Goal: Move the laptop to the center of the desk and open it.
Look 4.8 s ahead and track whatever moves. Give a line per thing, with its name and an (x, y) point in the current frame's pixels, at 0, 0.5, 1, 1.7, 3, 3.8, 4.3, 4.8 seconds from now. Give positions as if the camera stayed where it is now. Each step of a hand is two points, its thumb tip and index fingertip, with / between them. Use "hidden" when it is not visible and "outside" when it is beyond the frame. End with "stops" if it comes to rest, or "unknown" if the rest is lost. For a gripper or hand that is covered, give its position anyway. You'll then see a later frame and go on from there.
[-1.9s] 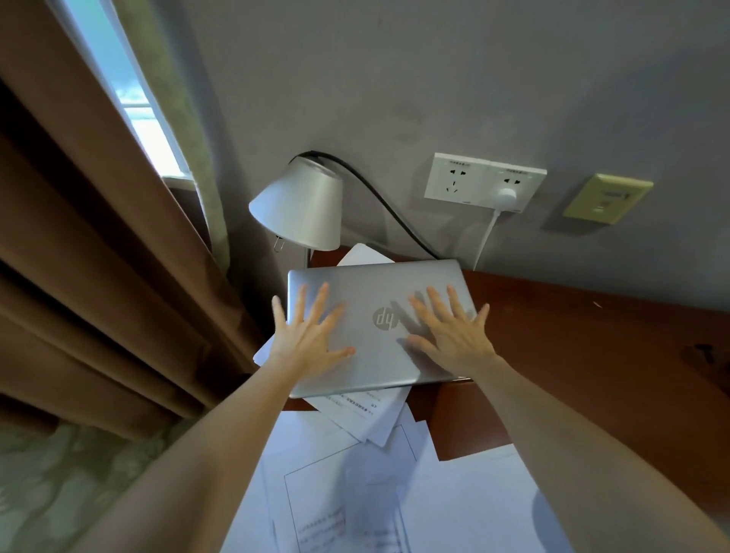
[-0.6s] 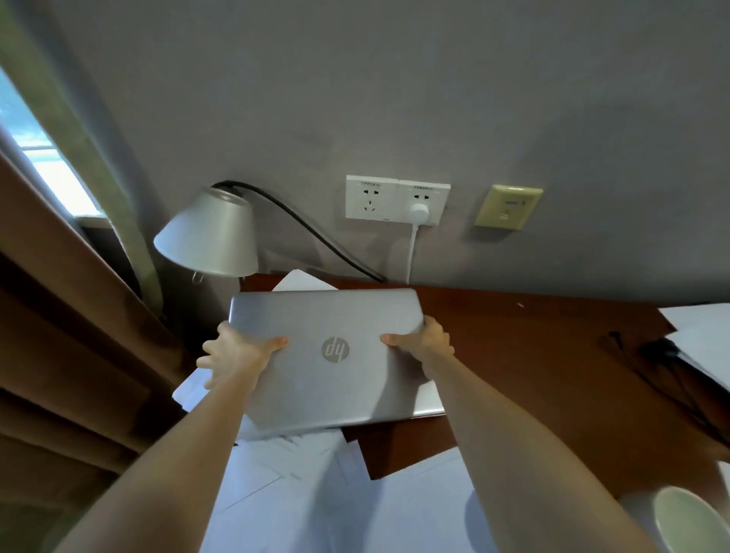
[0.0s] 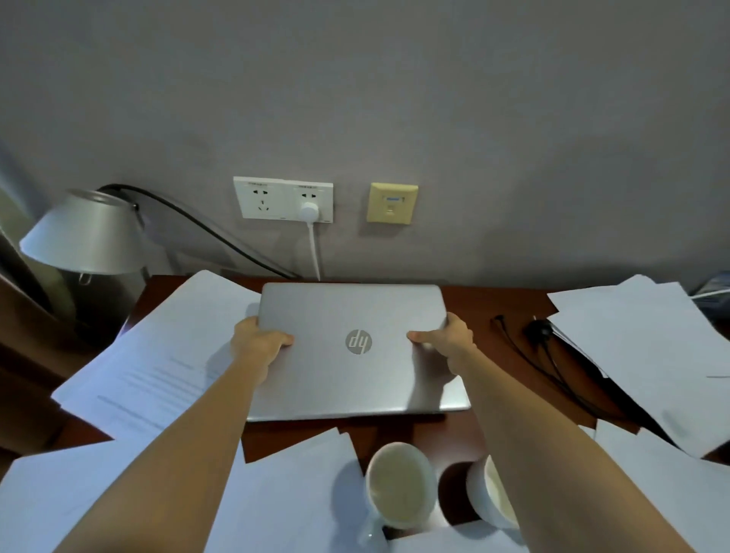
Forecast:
silver HP laptop: (358, 347) (407, 358) (408, 360) (407, 360) (411, 356) (413, 358) (414, 319) (408, 314)
left hand: (293, 337)/(274, 327) (330, 353)/(335, 343) (328, 357)/(331, 353) (340, 375)/(320, 342) (314, 368)/(313, 358) (329, 397)/(319, 358) stops
right hand: (408, 331)/(444, 320) (456, 347)/(481, 339) (456, 348)/(482, 341) (451, 349)/(487, 338) (425, 419)/(396, 384) (441, 342)/(419, 340) (425, 247)/(412, 212) (396, 236)/(401, 191)

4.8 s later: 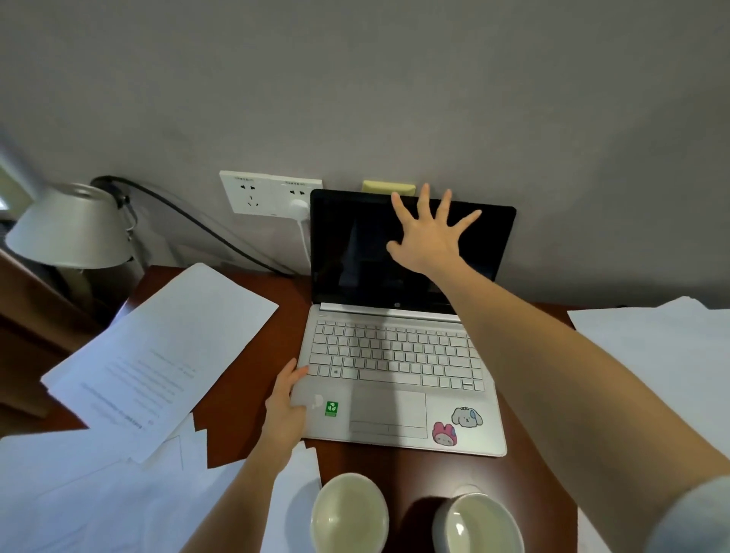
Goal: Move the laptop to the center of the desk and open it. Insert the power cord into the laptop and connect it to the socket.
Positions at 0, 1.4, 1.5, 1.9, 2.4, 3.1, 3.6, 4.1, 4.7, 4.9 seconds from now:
black laptop power cord: (555, 399) (555, 399) (555, 399) (555, 399) (555, 399) (609, 384) (608, 387) (614, 397) stops
left hand: (306, 403)/(302, 363) (320, 392)/(325, 351) (335, 372)/(350, 333) (490, 413)/(495, 333) (488, 417)/(483, 329) stops
right hand: (387, 240)/(396, 191) (424, 274)/(439, 212) (447, 292)/(469, 235) (504, 359)/(522, 335) (509, 351)/(520, 341) (514, 343)/(519, 339) (501, 340)/(498, 334) (502, 338)/(498, 332) (500, 340)/(497, 335) (497, 342)/(495, 338)

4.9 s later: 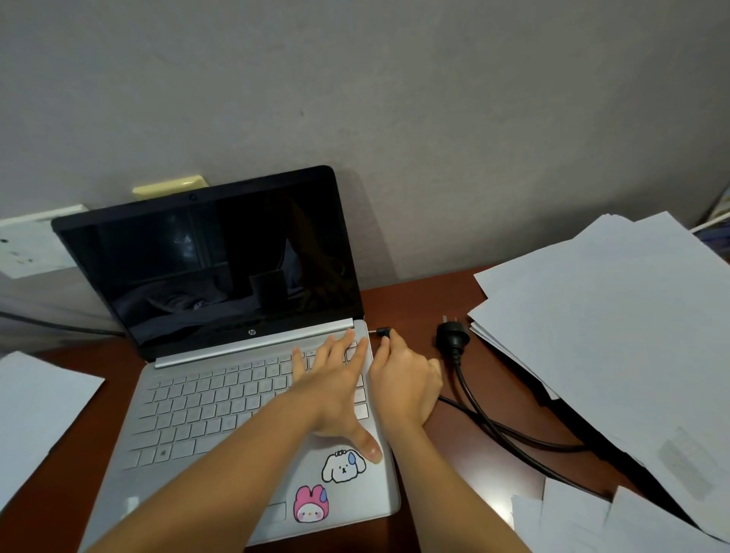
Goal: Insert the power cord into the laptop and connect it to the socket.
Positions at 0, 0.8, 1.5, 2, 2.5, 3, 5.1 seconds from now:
right hand: (386, 341)/(390, 336) (385, 341)/(386, 325) (381, 341)/(382, 325) (380, 344)/(382, 328) (373, 344)/(381, 334) (373, 343)/(382, 331) (178, 289)/(133, 150)

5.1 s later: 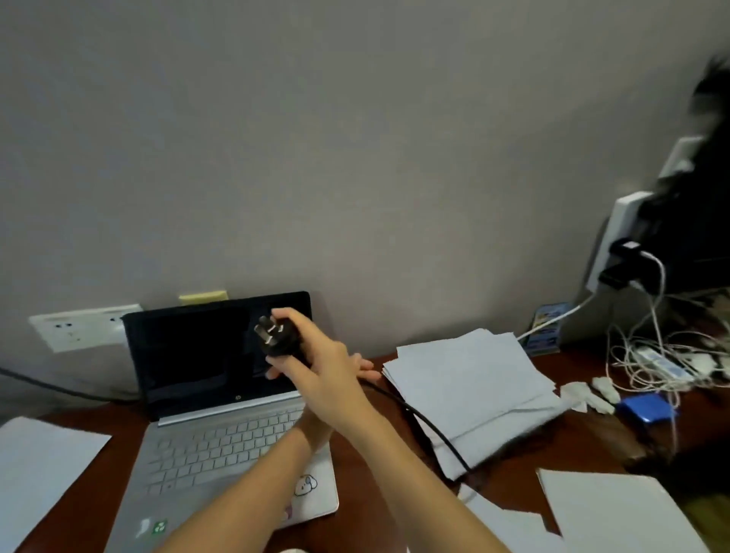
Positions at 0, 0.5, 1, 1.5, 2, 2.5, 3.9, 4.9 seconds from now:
black laptop power cord: (371, 385) (305, 446) (644, 333) outside outside outside (611, 223) (593, 276)
right hand: (271, 357)/(268, 315) (318, 393)/(315, 312) (572, 333)/(560, 295) outside/(715, 292) outside (699, 258)/(702, 262) (627, 230)/(622, 236) (619, 233)/(628, 233)

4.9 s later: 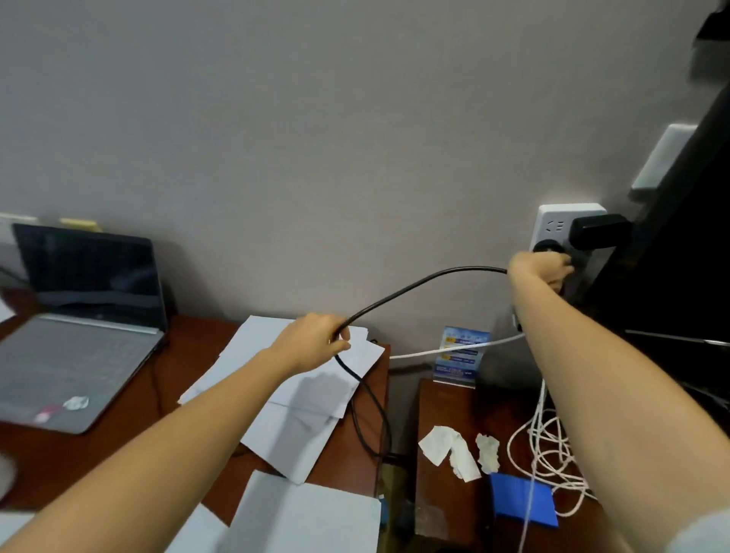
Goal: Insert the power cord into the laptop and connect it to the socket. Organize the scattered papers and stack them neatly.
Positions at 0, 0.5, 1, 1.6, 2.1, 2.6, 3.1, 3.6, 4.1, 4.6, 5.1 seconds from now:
black laptop power cord: (382, 301) (172, 438) stops
large messy pile of white papers: (297, 399) (286, 385) (288, 391) (293, 395) (295, 363) (268, 308) (235, 321) (240, 326) (212, 301) (194, 351) (200, 347)
left hand: (345, 338)/(343, 338) (246, 379)/(246, 362) (220, 364)/(207, 352) (227, 364)/(225, 366) (191, 325)/(202, 332) (155, 286)/(128, 274) (111, 251)/(164, 273) (179, 323)/(173, 311) (134, 302)/(120, 290) (118, 326)/(110, 310) (140, 339)/(123, 320)
right hand: (536, 259)/(560, 261) (314, 348)/(320, 342) (334, 370)/(365, 373) (346, 379)/(352, 374) (368, 347)/(368, 343) (340, 274)/(326, 273) (245, 220)/(239, 234) (215, 229)/(234, 180) (250, 306)/(269, 293) (203, 331)/(206, 311) (204, 331)/(216, 305)

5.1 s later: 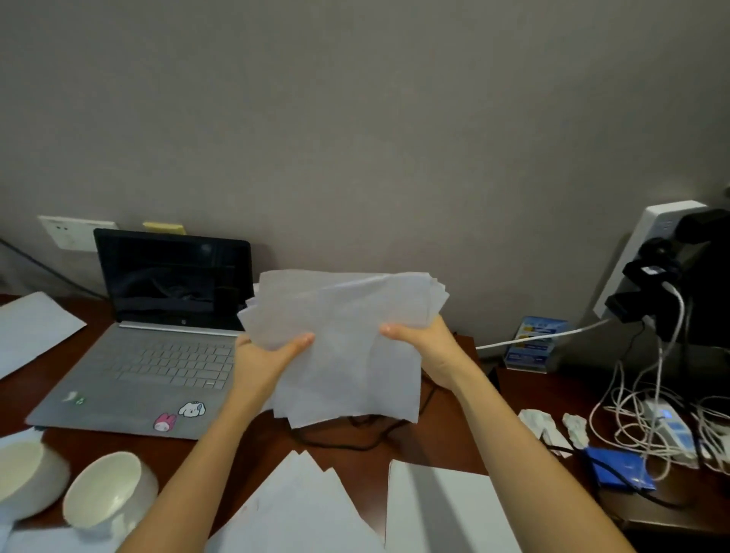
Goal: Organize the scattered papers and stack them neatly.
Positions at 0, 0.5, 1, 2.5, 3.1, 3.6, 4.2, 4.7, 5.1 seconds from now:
large messy pile of white papers: (344, 345) (349, 361) (370, 350) outside outside outside outside outside (357, 432)
fanned pile of white papers: (299, 511) (299, 511) (299, 511) (299, 511) outside outside outside outside hidden
neat stack of white papers: (447, 511) (447, 511) (447, 511) outside hidden hidden hidden hidden hidden
left hand: (308, 339)/(291, 322) (321, 344)/(302, 336) (335, 354)/(322, 341) outside outside/(179, 550) outside outside outside outside
right hand: (378, 329)/(380, 303) (389, 346)/(390, 330) (399, 354)/(401, 339) (538, 509)/(526, 507) outside outside outside outside (373, 516)/(371, 508)

